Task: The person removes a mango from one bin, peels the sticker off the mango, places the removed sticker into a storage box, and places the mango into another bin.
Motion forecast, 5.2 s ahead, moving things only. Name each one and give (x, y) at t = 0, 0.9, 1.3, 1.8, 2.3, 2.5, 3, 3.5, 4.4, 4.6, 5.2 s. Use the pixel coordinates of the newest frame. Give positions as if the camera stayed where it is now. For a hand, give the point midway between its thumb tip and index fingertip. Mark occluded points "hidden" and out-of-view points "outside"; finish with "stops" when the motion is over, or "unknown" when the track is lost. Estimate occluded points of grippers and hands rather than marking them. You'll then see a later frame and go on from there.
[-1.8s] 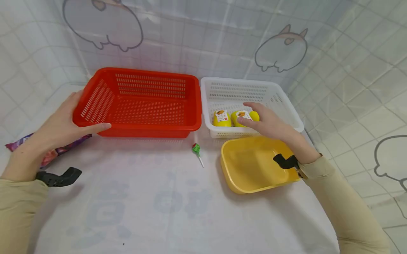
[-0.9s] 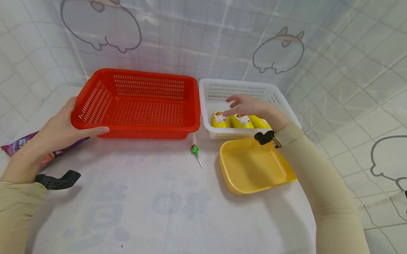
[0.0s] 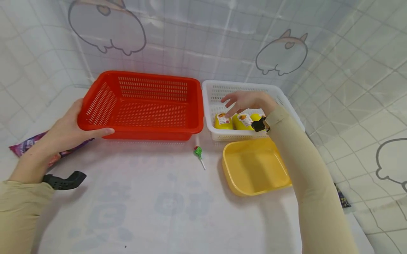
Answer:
yellow mango: (223, 123) (223, 123) (223, 122) (222, 121) (222, 120) (222, 120) (222, 119) (224, 115) (224, 105) stops
white fruit label sticker: (223, 119) (223, 119) (222, 118) (222, 118) (220, 117) (220, 116) (220, 115) (222, 110) (226, 99) stops
right hand: (218, 109) (215, 115) (215, 120) (215, 120) (214, 119) (213, 118) (213, 117) (214, 112) (218, 99) stops

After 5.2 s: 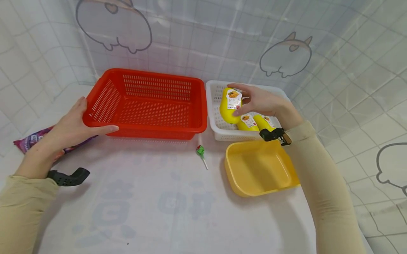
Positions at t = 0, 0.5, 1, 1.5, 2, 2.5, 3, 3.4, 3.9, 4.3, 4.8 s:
yellow mango: (231, 106) (232, 108) (233, 113) (228, 120) (216, 129) (199, 147) (186, 160) (182, 165) (175, 174) (176, 172) (178, 171)
white fruit label sticker: (234, 99) (235, 102) (236, 107) (232, 113) (220, 124) (203, 140) (191, 153) (186, 160) (178, 168) (180, 165) (181, 164)
left hand: (95, 110) (93, 110) (93, 110) (92, 110) (92, 109) (92, 109) (95, 111) (88, 97) (149, 144) (164, 162) (173, 168)
right hand: (225, 100) (226, 102) (226, 107) (221, 114) (210, 122) (192, 140) (179, 152) (175, 159) (168, 166) (169, 164) (171, 163)

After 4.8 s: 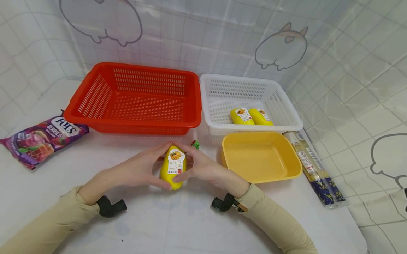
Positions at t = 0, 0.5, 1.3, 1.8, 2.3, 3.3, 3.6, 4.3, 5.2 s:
white fruit label sticker: (176, 161) (178, 162) (182, 164) stops
left hand: (168, 165) (168, 165) (174, 170) (175, 169) (175, 168) (175, 169) (175, 168) (174, 168) (173, 166)
right hand: (165, 160) (169, 158) (178, 156) stops

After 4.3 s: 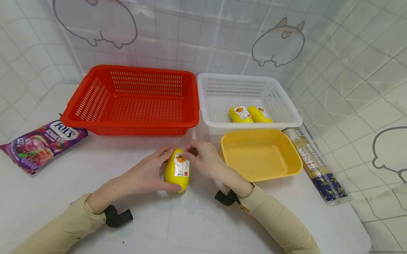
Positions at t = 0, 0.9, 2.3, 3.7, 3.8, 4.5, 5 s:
white fruit label sticker: (182, 164) (181, 163) (188, 161) (207, 150) (209, 149) (224, 146) (231, 147)
right hand: (177, 156) (177, 156) (182, 152) (204, 142) (205, 142) (220, 139) (227, 140)

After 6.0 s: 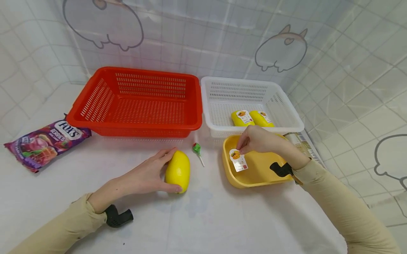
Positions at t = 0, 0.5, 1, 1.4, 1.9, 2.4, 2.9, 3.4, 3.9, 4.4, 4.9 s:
right hand: (234, 154) (236, 156) (236, 157) (237, 157) (236, 158) (235, 158) (236, 158) (238, 157) (239, 157) (239, 155) (223, 153)

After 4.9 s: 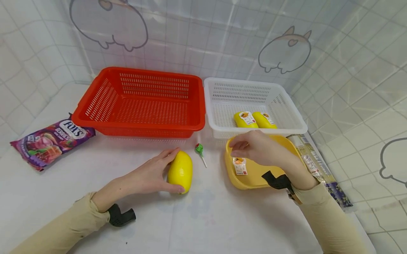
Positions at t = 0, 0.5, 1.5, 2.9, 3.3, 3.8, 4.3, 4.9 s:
right hand: (225, 154) (205, 154) (179, 160) (171, 163) stops

